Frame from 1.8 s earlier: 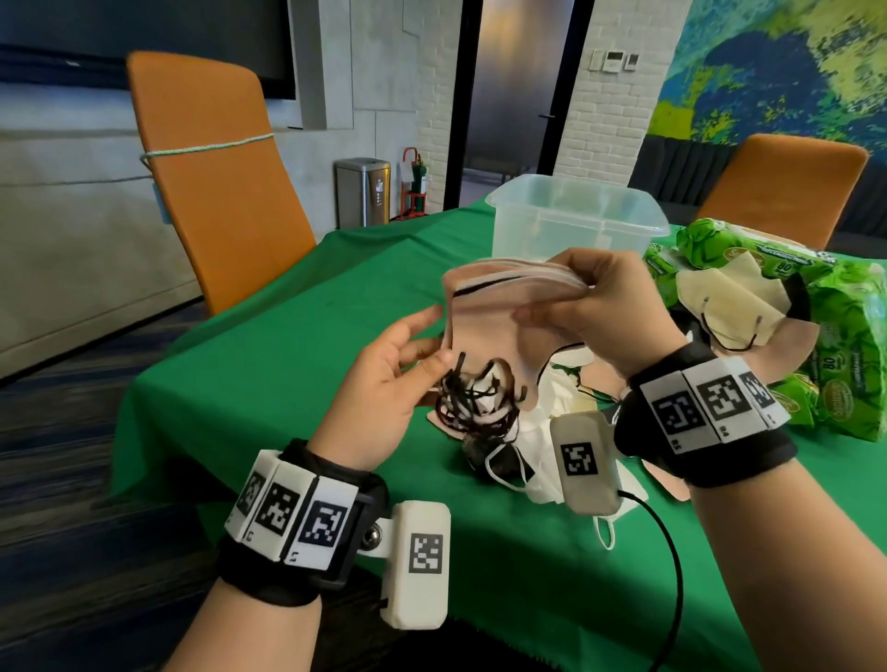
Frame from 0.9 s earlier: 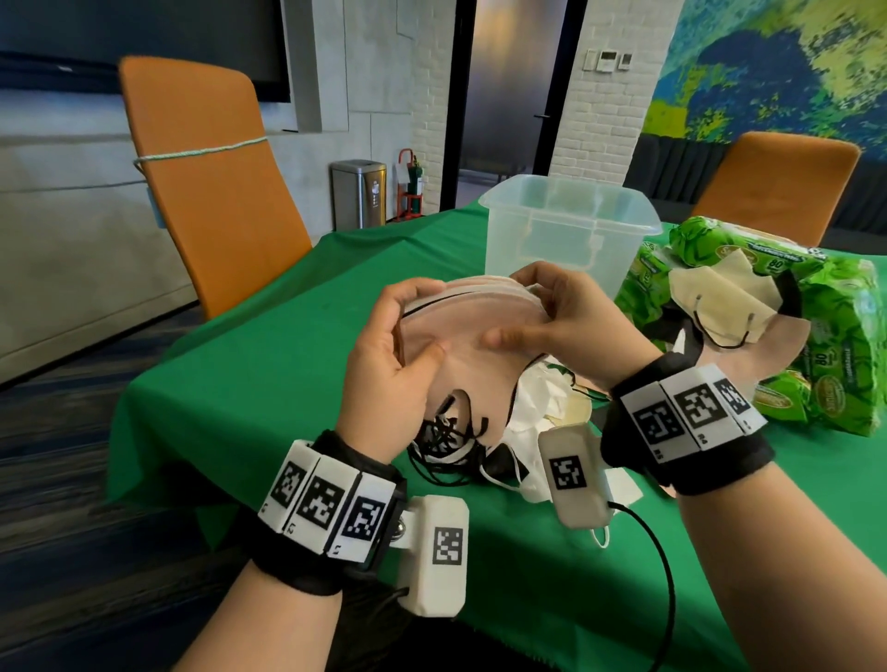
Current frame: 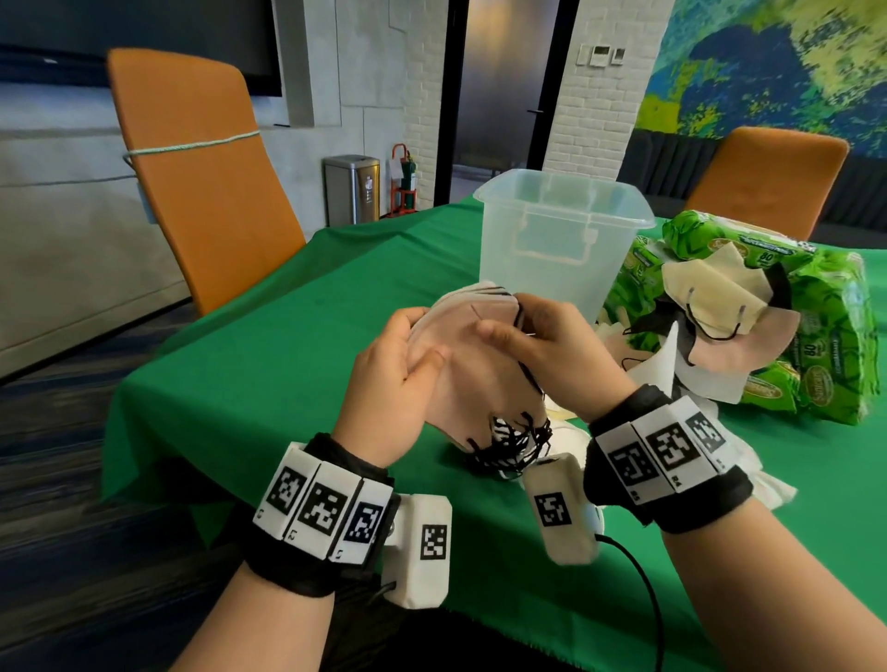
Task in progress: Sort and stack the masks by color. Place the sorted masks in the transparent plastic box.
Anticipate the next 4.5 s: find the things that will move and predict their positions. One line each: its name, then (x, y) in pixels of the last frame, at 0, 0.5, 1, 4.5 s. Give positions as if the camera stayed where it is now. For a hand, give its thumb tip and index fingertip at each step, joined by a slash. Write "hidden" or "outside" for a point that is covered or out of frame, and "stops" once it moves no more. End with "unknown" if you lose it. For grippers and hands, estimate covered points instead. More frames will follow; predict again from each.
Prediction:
stack of pink masks: (474, 363) (447, 351) (440, 293) hidden
left hand: (448, 341)/(442, 313) (449, 347)/(442, 322) (444, 294)/(409, 252) unknown
right hand: (465, 325)/(470, 320) (474, 380)/(474, 358) (505, 385)/(494, 346) unknown

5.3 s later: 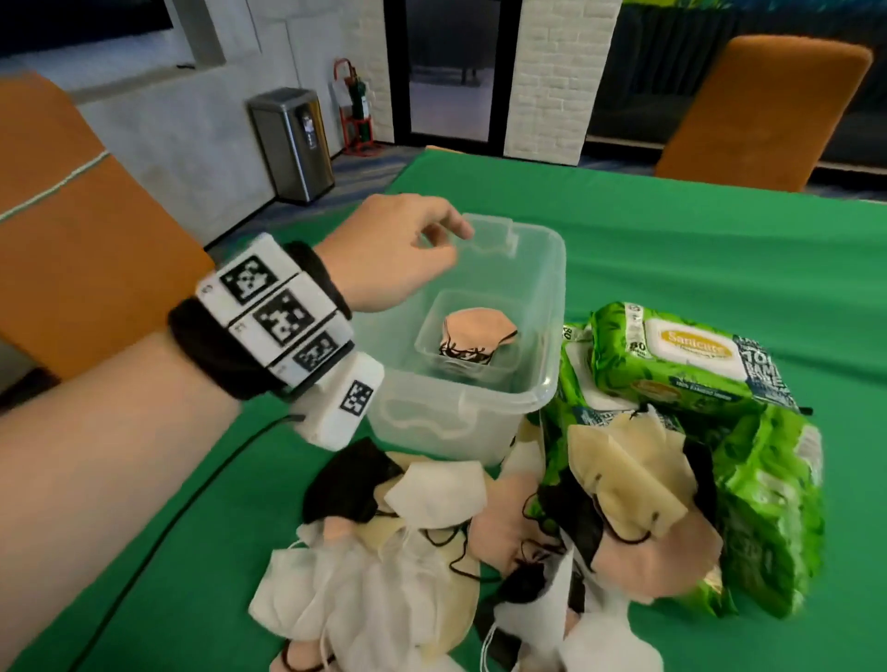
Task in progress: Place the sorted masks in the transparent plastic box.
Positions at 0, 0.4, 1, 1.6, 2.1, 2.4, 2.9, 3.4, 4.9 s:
beige masks with black loops: (631, 471) (618, 446) (574, 439) (446, 502) (444, 554) (439, 551) (402, 558) (347, 530) (401, 550)
dark gray-black mask: hidden hidden hidden (350, 606) (333, 665) (306, 662) outside (212, 629) (277, 647)
pink mask with black loops: (663, 561) (663, 561) (550, 592) outside outside stops

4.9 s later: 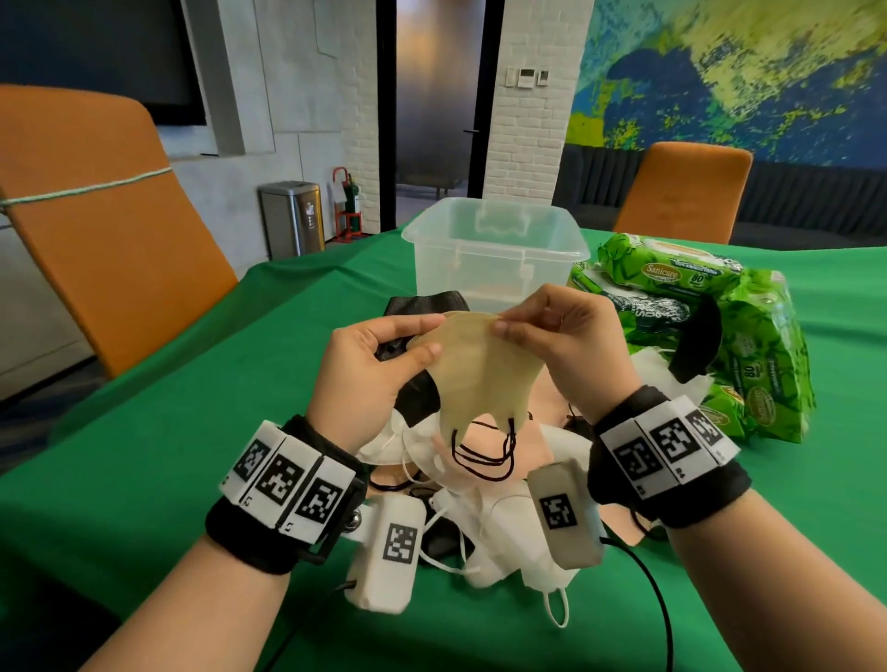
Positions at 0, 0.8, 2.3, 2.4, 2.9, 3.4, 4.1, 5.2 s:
beige masks with black loops: (481, 367) (484, 397) (481, 375) (476, 370) (461, 375) (441, 370) (441, 396) hidden
dark gray-black mask: (420, 346) (425, 339) (433, 319) (430, 316) (407, 322) (403, 323) hidden (450, 400)
left hand: (439, 345)/(446, 318) (441, 397)/(426, 303) (418, 343)/(406, 312) (414, 347)/(395, 301) (416, 387)/(428, 324) (437, 368)/(436, 346) (426, 387)/(441, 359) (440, 396)/(438, 341)
right hand: (490, 331)/(506, 328) (489, 367)/(493, 361) (481, 346)/(489, 340) (482, 342)/(490, 337) (475, 346)/(485, 352) (451, 343)/(464, 342) (456, 389)/(459, 354) (472, 362)/(469, 310)

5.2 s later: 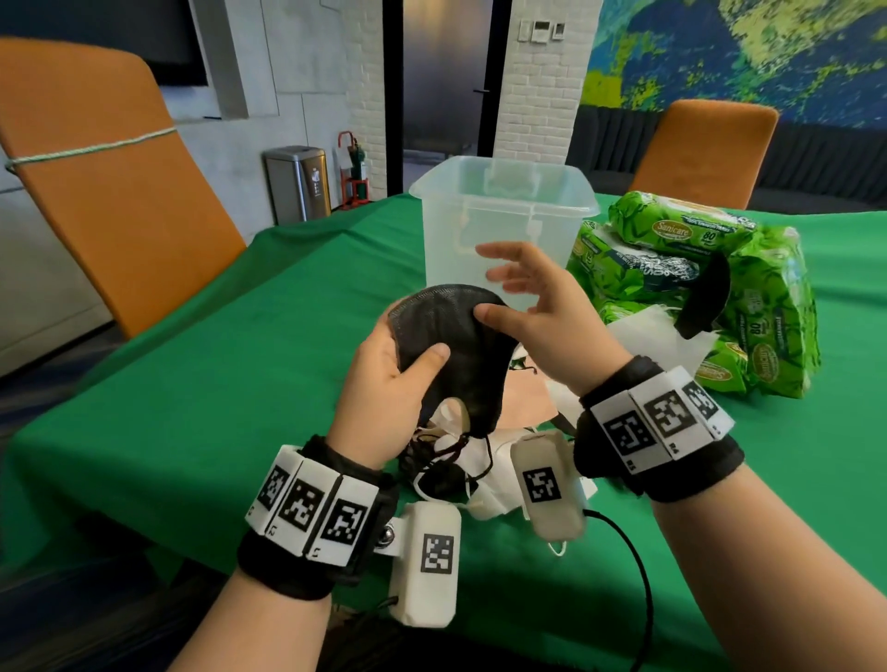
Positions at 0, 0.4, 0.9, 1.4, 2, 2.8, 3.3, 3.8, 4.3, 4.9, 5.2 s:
dark gray-black mask: (455, 346) (462, 346) (451, 329) (464, 335) (457, 334) (393, 319) (357, 311) (359, 312) (368, 308) (368, 309) (378, 309)
black mask: (704, 294) (704, 294) (708, 278) (638, 304) (637, 294) (499, 299) (514, 305) (488, 322) (422, 369) (430, 368) (441, 371)
white mask: (658, 339) (658, 339) (651, 345) (639, 356) (624, 348) (456, 350) (415, 342) (413, 354) (400, 299) stops
left hand: (445, 342)/(443, 288) (450, 348)/(466, 305) (440, 346)/(441, 288) (452, 352)/(456, 296) (443, 350)/(448, 295) (442, 345)/(436, 302) (394, 332)/(394, 298) (392, 317)/(397, 316) (393, 312)/(414, 312) (399, 320)/(416, 319) (406, 320)/(421, 318)
right hand: (476, 310)/(473, 259) (481, 317)/(484, 283) (685, 320)/(691, 289) (663, 325)/(652, 324) (632, 323)/(636, 322) (471, 310)/(482, 312) (512, 273)/(506, 263) (487, 275)/(513, 276) (413, 332)/(408, 348) (438, 318)/(452, 308) (431, 305)/(441, 296)

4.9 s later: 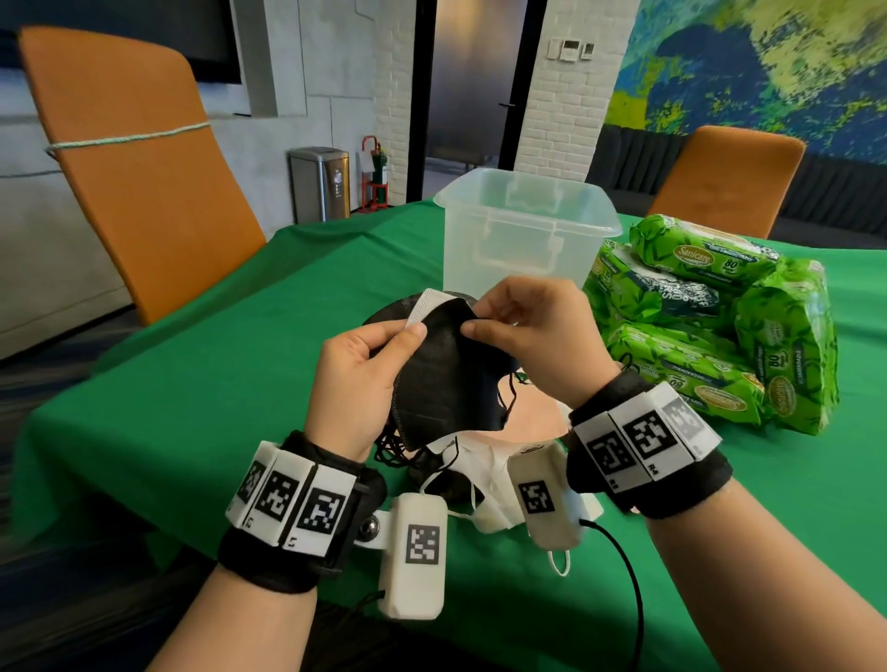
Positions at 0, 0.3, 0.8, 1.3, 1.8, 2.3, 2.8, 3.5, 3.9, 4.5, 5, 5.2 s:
dark gray-black mask: (391, 313) (400, 314) (410, 322) (426, 307) (435, 330) (392, 321) (402, 322) (430, 297) (446, 284) (372, 295) (380, 295) (373, 292)
black mask: (450, 377) (461, 381) (452, 384) (453, 375) (516, 331) hidden hidden hidden hidden hidden hidden hidden
white mask: (430, 305) (431, 307) (435, 320) (442, 333) (448, 347) (454, 360) (466, 365) (467, 370) (446, 350) (386, 353) (392, 353) (385, 349)
pink mask with black loops: (534, 416) (534, 416) (534, 416) (534, 416) (534, 416) (534, 416) (534, 416) (534, 416) (534, 416) (485, 423) (470, 423) (512, 414)
off-white mask: hidden hidden hidden hidden hidden hidden hidden hidden hidden (454, 396) (462, 386) (464, 377)
left hand: (420, 326)/(438, 327) (427, 327)/(442, 327) (438, 336)/(459, 334) (432, 325)/(456, 321) (427, 341)/(436, 304) (426, 349)/(443, 323) (442, 338)/(459, 335) (449, 349)/(460, 314) (414, 345)/(437, 303) (366, 353)/(372, 319) (376, 353)/(383, 324) (366, 349)/(376, 314)
right hand: (458, 327)/(474, 319) (453, 314)/(465, 306) (451, 336)/(454, 300) (456, 340)/(454, 318) (497, 287)/(529, 298) (451, 331)/(448, 290) (457, 325)/(479, 319) (442, 332)/(473, 278) (467, 347)/(475, 284) (471, 475)/(477, 401) (479, 415)/(489, 403) (497, 369)/(508, 383)

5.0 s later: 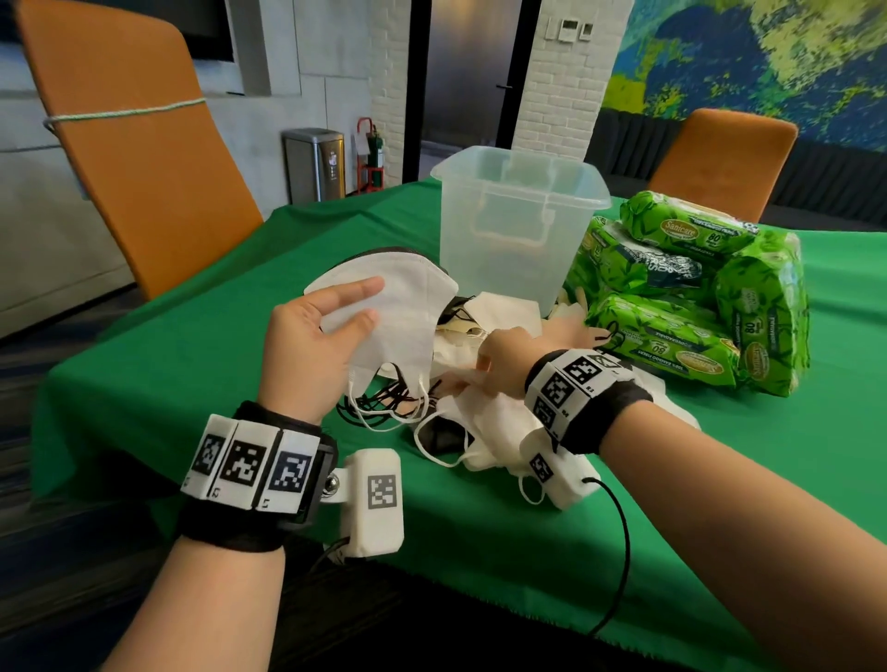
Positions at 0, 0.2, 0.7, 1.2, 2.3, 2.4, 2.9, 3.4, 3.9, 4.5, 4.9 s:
white mask: (392, 308) (386, 304) (393, 264) hidden hidden hidden hidden hidden hidden hidden hidden
pink mask with black loops: (464, 380) (503, 368) (482, 329) (464, 306) (485, 273) (477, 267) (502, 280) (451, 297) (445, 321) (452, 320) (445, 326)
off-white mask: (457, 349) (459, 339) (432, 265) (411, 291) (410, 287) (407, 293) (407, 296) (399, 278) (388, 306) (392, 308) hidden
left hand: (378, 308)/(385, 278) (368, 305)/(378, 270) (443, 271)/(434, 248) (394, 282)/(414, 273) (372, 270)/(390, 299) (368, 268)/(381, 300) (378, 281)/(369, 218) (390, 292)/(396, 249) (414, 320)/(426, 273) (414, 310)/(426, 282) (419, 305)/(437, 273)
right hand: (473, 375)/(483, 366) (490, 331)/(500, 345) (442, 271)/(472, 285) (474, 317)/(469, 316) (496, 282)/(427, 252) (492, 297)/(429, 297) (527, 266)/(471, 262) (458, 289)/(474, 275) (444, 314)/(437, 271) (461, 299)/(463, 274) (436, 312)/(447, 264)

